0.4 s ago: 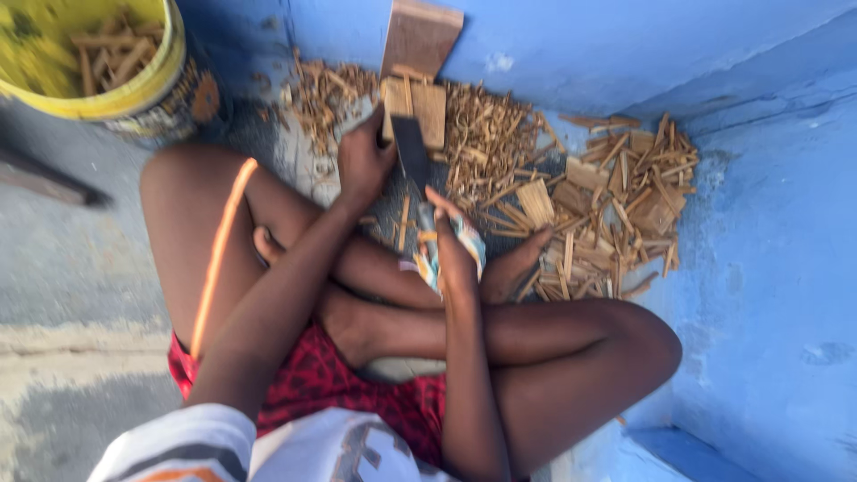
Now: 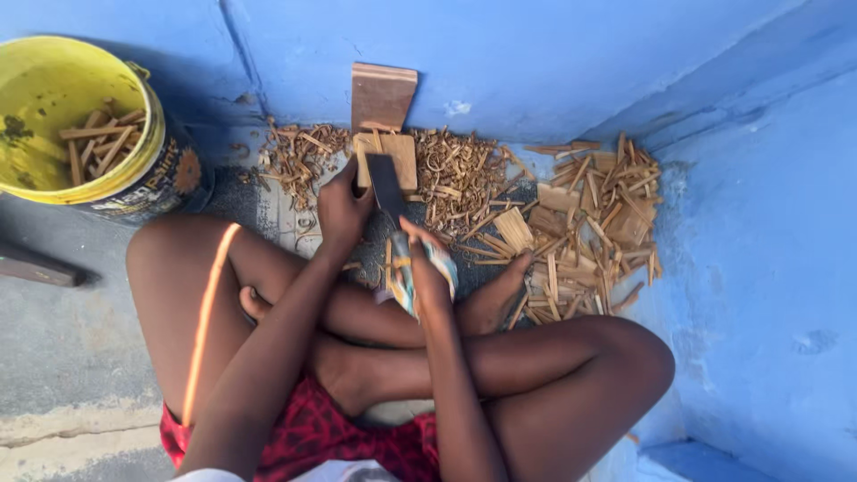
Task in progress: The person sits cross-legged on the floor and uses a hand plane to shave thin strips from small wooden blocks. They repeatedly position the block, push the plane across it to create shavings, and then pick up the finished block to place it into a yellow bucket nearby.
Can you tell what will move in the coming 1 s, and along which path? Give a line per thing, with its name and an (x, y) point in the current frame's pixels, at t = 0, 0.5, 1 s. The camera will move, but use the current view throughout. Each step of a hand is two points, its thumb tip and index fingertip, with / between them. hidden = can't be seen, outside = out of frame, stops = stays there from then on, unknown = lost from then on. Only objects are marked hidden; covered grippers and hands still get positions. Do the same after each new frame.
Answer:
chisel blade with cloth-wrapped handle: (396, 225) (394, 204) (404, 215)
left hand: (371, 181)/(356, 146) (377, 188)/(359, 153) (372, 186)/(369, 158)

